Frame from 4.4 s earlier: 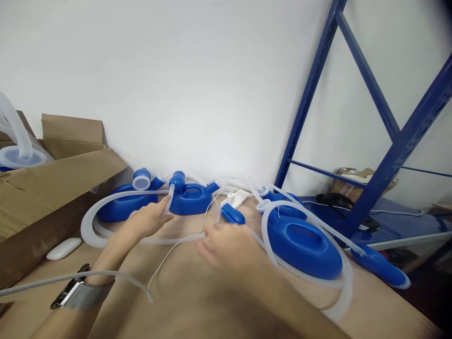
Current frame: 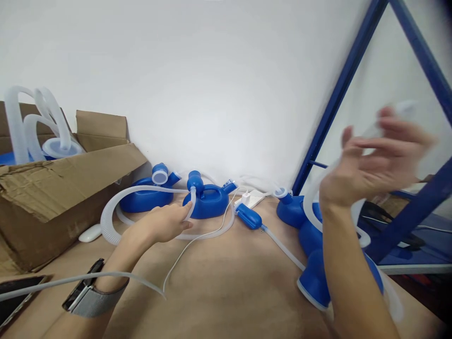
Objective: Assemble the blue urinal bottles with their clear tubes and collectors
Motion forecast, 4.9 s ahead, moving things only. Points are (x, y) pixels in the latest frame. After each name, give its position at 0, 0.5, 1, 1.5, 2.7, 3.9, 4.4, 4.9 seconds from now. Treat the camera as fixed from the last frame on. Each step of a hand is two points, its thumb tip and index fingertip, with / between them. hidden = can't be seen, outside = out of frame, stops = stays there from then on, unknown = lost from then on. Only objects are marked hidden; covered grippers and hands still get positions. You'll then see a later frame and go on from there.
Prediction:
blue urinal bottle: (209, 203) (209, 203) (209, 203) (209, 203) (197, 217) (198, 212) (186, 221) (185, 221)
blue collector cup with handle: (195, 183) (194, 182) (194, 182) (195, 182) (182, 190) (183, 185) (165, 194) (165, 194)
blue collector cup with handle: (318, 278) (309, 289) (302, 258) (275, 227) (282, 229) stops
clear corrugated tube: (107, 217) (107, 218) (104, 219) (104, 216) (99, 193) (70, 173) (105, 242) (105, 242)
clear corrugated tube: (339, 174) (323, 204) (370, 229) stops
clear bottle cap with tube connector: (232, 184) (232, 184) (232, 184) (232, 184) (227, 190) (232, 191) (218, 197) (217, 196)
left hand: (191, 220)/(193, 203) (183, 223)/(191, 200) (180, 224)/(191, 199) (181, 223)/(190, 199) (165, 198)/(175, 195) (145, 189)/(157, 170) (209, 203)/(211, 197) (202, 198)/(207, 197)
right hand: (353, 139)/(340, 138) (299, 216)/(286, 204) (306, 268)/(294, 238) (277, 225)/(271, 209) (223, 197)/(229, 184) (222, 194)/(227, 181) (214, 200)/(213, 192) (214, 198)/(211, 192)

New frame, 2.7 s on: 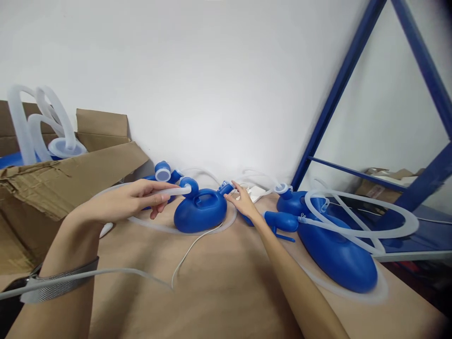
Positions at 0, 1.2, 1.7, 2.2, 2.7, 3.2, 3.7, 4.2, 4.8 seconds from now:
blue urinal bottle: (201, 213) (202, 208) (191, 217) (191, 217) (189, 219) (191, 220) stops
blue collector cup with handle: (188, 187) (189, 182) (180, 191) stops
clear corrugated tube: (113, 191) (81, 173) (118, 237) stops
clear bottle cap with tube connector: (230, 186) (234, 187) (220, 194) (219, 193) (216, 195) (218, 196) stops
left hand: (173, 195)/(181, 192) (151, 187)/(161, 168) (212, 199)/(214, 194) (205, 195)/(210, 193) (208, 193)/(204, 184) (210, 193)/(204, 199) (211, 192)/(205, 199) (210, 194)/(206, 199) (218, 201)/(215, 198)
right hand: (225, 193)/(230, 181) (225, 191)/(229, 178) (217, 197)/(216, 188) (217, 194)/(214, 189) (210, 198)/(215, 189) (211, 197)/(214, 191) (216, 200)/(215, 187) (216, 197)/(213, 193) (222, 193)/(214, 192)

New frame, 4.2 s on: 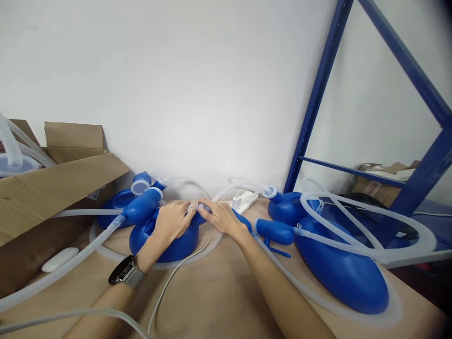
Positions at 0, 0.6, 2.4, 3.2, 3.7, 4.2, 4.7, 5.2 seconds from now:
blue urinal bottle: (168, 240) (168, 242) (173, 247) (168, 250) (167, 248) (168, 246) stops
clear bottle cap with tube connector: (201, 207) (203, 210) (214, 211) (195, 186) (281, 239) stops
left hand: (192, 205)/(189, 211) (200, 213)/(198, 209) (200, 208)/(211, 209) (203, 180)/(203, 180) (196, 203)/(194, 203) (198, 219)/(194, 217) (200, 220)/(194, 219) (201, 221)/(192, 221)
right hand: (197, 208)/(196, 203) (203, 204)/(196, 203) (189, 222)/(194, 208) (182, 229)/(186, 215) (211, 202)/(201, 203) (206, 200)/(204, 211) (205, 197)/(208, 209) (205, 200)/(204, 213)

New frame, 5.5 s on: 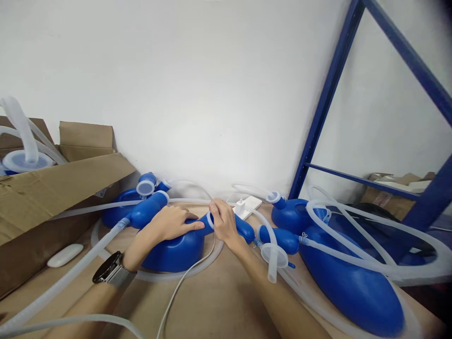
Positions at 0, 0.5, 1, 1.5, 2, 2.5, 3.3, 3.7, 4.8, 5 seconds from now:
right hand: (211, 203)/(212, 214) (217, 220)/(211, 214) (216, 213)/(211, 219) (220, 215)/(213, 219) (211, 213)/(213, 219) (207, 213)/(221, 225) (209, 213)/(219, 224) (208, 214)/(220, 224) (205, 236)/(221, 227) (204, 236)/(220, 228)

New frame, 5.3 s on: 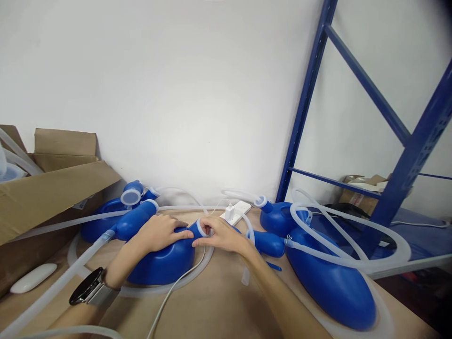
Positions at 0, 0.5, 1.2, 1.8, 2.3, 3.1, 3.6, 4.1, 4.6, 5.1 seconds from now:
blue urinal bottle: (162, 262) (162, 261) (159, 259) (158, 260) (153, 265) (152, 270) (158, 270) stops
blue collector cup with handle: (135, 220) (135, 220) (135, 220) (135, 220) (130, 220) (170, 204) (173, 202) (170, 209) (186, 227) (200, 249)
clear corrugated tube: (55, 287) (55, 287) (55, 287) (55, 287) (55, 287) (26, 240) (9, 249) (2, 261) (24, 241) (48, 229)
small white ring: (201, 228) (202, 227) (209, 229) (218, 263) (217, 278) stops
clear round lid with strap: (152, 204) (152, 204) (152, 204) (152, 204) (148, 205) (184, 192) (188, 189) (190, 194) (207, 217) (223, 244)
left hand: (193, 232)/(188, 229) (194, 232)/(187, 230) (192, 231)/(186, 226) (190, 235)/(185, 228) (187, 226)/(184, 214) (182, 203)/(174, 186) (185, 202)/(175, 182) (186, 207)/(182, 189) (195, 233)/(196, 205) (209, 262)/(204, 234)
right hand: (190, 244)/(208, 234) (190, 248)/(208, 235) (195, 232)/(215, 232) (211, 275)/(219, 273) (196, 233)/(208, 236) (182, 243)/(177, 238) (183, 226)/(180, 212) (203, 206)/(195, 232) (186, 238)/(188, 189) (206, 206)/(215, 227)

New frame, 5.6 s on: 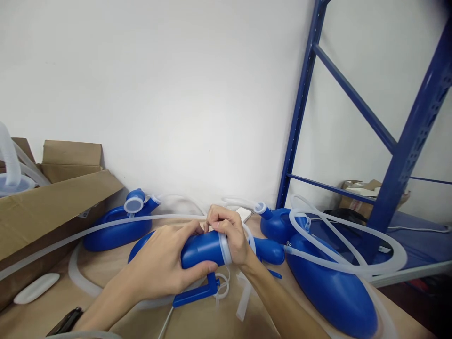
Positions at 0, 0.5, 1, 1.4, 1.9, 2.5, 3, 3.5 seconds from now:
blue collector cup with handle: (203, 250) (205, 246) (204, 241) (189, 230) (187, 232) (188, 235) (182, 239) (182, 237)
clear corrugated tube: (71, 238) (61, 252) (57, 259) (58, 256) (53, 252) (51, 253) (52, 251) (53, 249)
clear round lid with strap: (225, 248) (226, 243) (228, 235) (229, 246) (222, 316) stops
white collector rim ring: hidden hidden (220, 232) (208, 221) (206, 222) (208, 227) (225, 218) (204, 226)
left hand: (215, 262)/(208, 238) (218, 255)/(209, 239) (217, 241)/(202, 242) (203, 234)/(192, 225) (200, 238)/(188, 226) (198, 244)/(191, 228) (191, 247)/(185, 232) (190, 248)/(188, 224)
right hand: (212, 223)/(215, 234) (211, 215)/(220, 229) (217, 211)/(216, 222) (210, 219)/(213, 224) (208, 219)/(212, 230) (190, 254)/(212, 236) (212, 225)/(230, 229) (202, 239)/(214, 235)

